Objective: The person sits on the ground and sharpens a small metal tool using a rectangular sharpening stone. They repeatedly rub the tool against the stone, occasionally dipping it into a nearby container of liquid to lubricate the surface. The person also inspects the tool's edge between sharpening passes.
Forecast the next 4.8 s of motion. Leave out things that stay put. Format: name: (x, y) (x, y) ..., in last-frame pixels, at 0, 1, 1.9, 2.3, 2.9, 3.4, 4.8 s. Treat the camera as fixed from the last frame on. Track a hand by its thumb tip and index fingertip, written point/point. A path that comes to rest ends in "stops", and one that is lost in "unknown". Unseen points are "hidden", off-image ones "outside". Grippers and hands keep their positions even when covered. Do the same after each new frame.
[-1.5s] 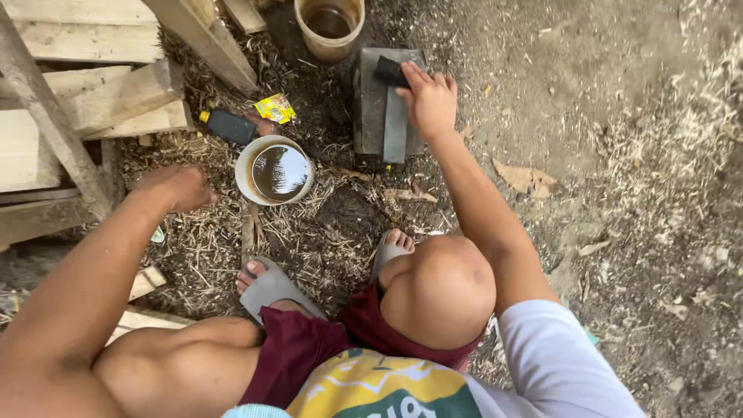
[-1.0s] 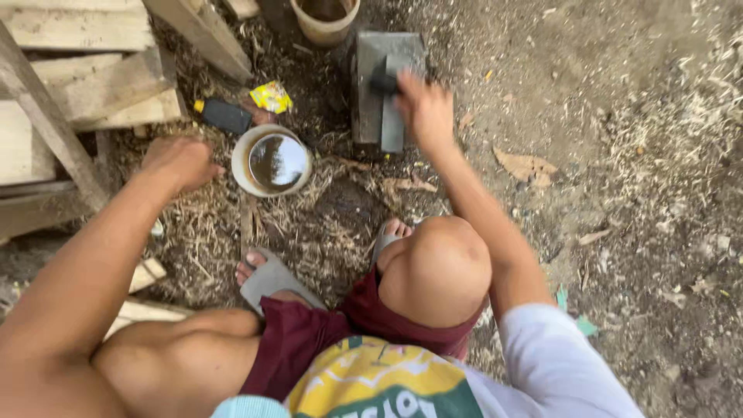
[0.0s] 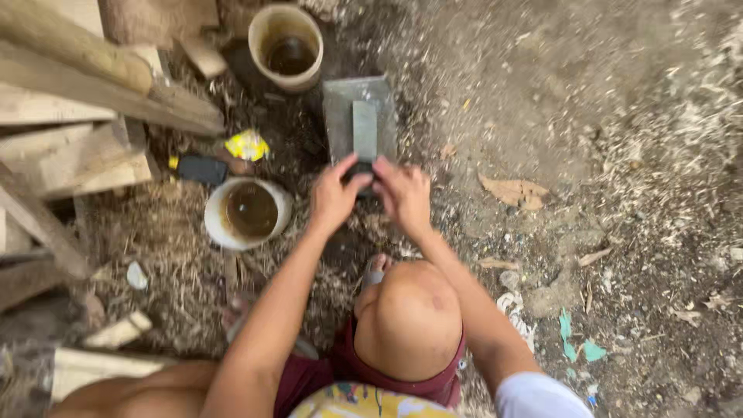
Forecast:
small black metal blade: (360, 171) (302, 120) (303, 101) (337, 106) (334, 181) (310, 200) (336, 139)
left hand: (369, 163)/(356, 141) (314, 142)/(295, 119) (320, 133)/(302, 109) (350, 127)/(334, 105) (345, 173)/(323, 152) (320, 184)/(301, 164) (347, 160)/(331, 137)
right hand: (370, 163)/(368, 144) (323, 152)/(320, 131) (325, 142)/(324, 123) (353, 138)/(354, 119) (348, 187)/(342, 158) (325, 184)/(318, 161) (353, 165)/(348, 143)

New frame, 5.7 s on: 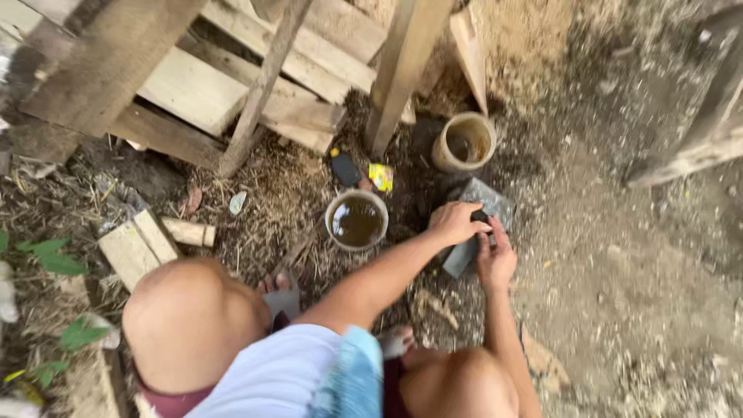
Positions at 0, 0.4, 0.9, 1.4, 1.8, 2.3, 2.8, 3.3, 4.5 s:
small black metal blade: (479, 217) (476, 238) (488, 204) (479, 198) (472, 185) (481, 202) (476, 239) (463, 258) (510, 205)
left hand: (481, 245)/(476, 228) (478, 255)/(473, 233) (487, 226)/(478, 199) (488, 217)/(475, 192) (475, 212)/(464, 188) (476, 221)/(469, 200) (485, 244)/(479, 215) (478, 255)/(471, 233) (436, 215)/(435, 211)
right hand: (475, 250)/(480, 237) (474, 265)/(482, 251) (485, 230)/(494, 214) (481, 226)/(489, 209) (468, 219)/(473, 205) (477, 229)/(487, 215) (480, 246)/(493, 230) (476, 259)/(485, 244) (514, 218)/(525, 206)

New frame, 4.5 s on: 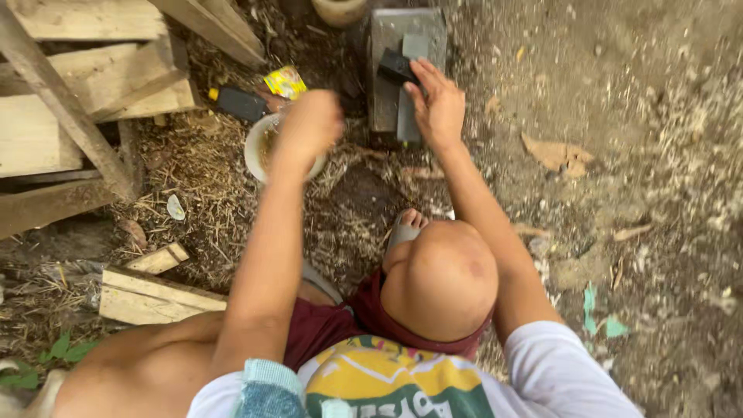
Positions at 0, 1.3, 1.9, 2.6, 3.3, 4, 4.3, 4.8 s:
small black metal blade: (397, 67) (383, 175) (394, 83) (404, 98) (398, 106) (391, 142) (393, 51) (357, 76)
left hand: (333, 127)/(330, 123) (372, 153)/(372, 135) (374, 101)/(373, 85) (380, 121)/(381, 96) (387, 110)/(388, 97) (380, 119)/(385, 101) (372, 88)/(379, 67) (352, 109)/(352, 105)
right hand: (409, 81)/(415, 58) (389, 162)/(388, 141) (394, 136)/(408, 103) (405, 135)/(411, 106) (402, 116)/(403, 93) (390, 131)/(392, 108) (389, 89)/(393, 67) (364, 111)/(369, 90)

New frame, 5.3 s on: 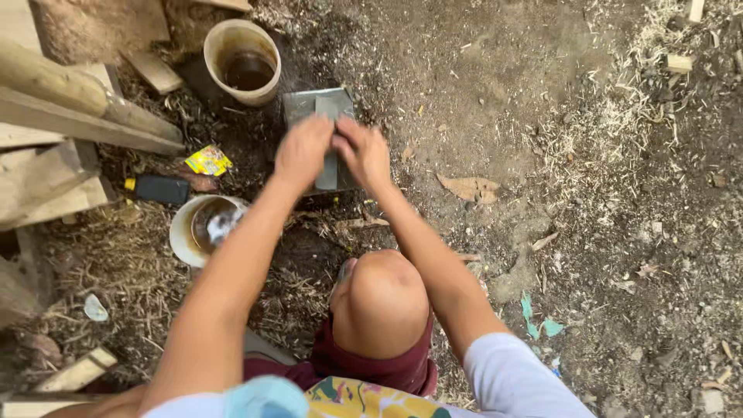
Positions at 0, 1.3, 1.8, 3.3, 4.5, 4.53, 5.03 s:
small black metal blade: (336, 130) (320, 125) (325, 138) (333, 183) (323, 186) (327, 193) (328, 185)
left hand: (326, 144)/(330, 129) (314, 153)/(316, 141) (316, 146)/(318, 130) (321, 181)/(327, 166) (313, 171)/(318, 156) (314, 176)/(319, 156) (315, 169)/(318, 149)
right hand: (338, 150)/(341, 132) (324, 153)/(328, 136) (329, 154)/(332, 135) (331, 177)/(334, 162) (325, 181)/(328, 163) (324, 190)/(327, 171) (325, 174)/(327, 158)

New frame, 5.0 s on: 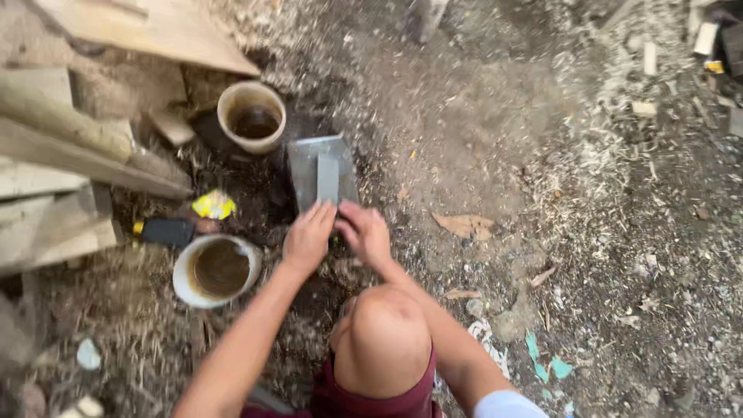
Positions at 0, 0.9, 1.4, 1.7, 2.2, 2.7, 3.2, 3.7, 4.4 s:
small black metal blade: (338, 216) (349, 205) (336, 201) (347, 206) (360, 210) (365, 161) (365, 185) (365, 216) hidden
left hand: (327, 201)/(331, 182) (337, 198)/(343, 180) (325, 205)/(330, 187) (339, 199)/(344, 181) (350, 190)/(356, 173) (360, 190)/(356, 169) (371, 201)/(363, 180) (372, 207)/(363, 187) (369, 181)/(361, 171)
right hand: (335, 206)/(338, 191) (348, 201)/(352, 184) (342, 208)/(344, 191) (346, 196)/(351, 179) (357, 199)/(360, 181) (376, 198)/(382, 182) (375, 207)/(376, 191) (373, 215)/(376, 197) (376, 186)/(375, 172)

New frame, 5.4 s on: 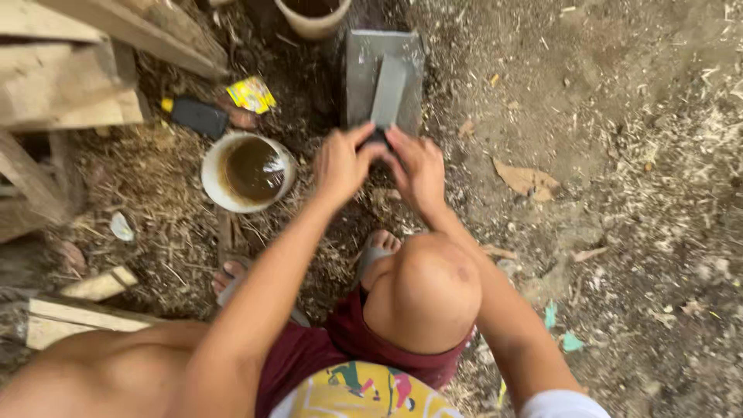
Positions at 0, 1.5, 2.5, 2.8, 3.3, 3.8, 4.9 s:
small black metal blade: (376, 139) hidden (381, 109) (383, 54) (374, 105) (367, 155) (321, 74)
left hand: (389, 117)/(379, 92) (398, 71)/(386, 57) (390, 105)/(378, 77) (389, 83)/(376, 53) (384, 103)/(371, 78) (379, 127)/(365, 101) (329, 94)/(317, 16)
right hand: (394, 121)/(394, 101) (410, 83)/(417, 67) (394, 110)/(398, 85) (397, 91)/(397, 65) (390, 104)/(391, 81) (382, 128)/(381, 108) (328, 70)/(332, 40)

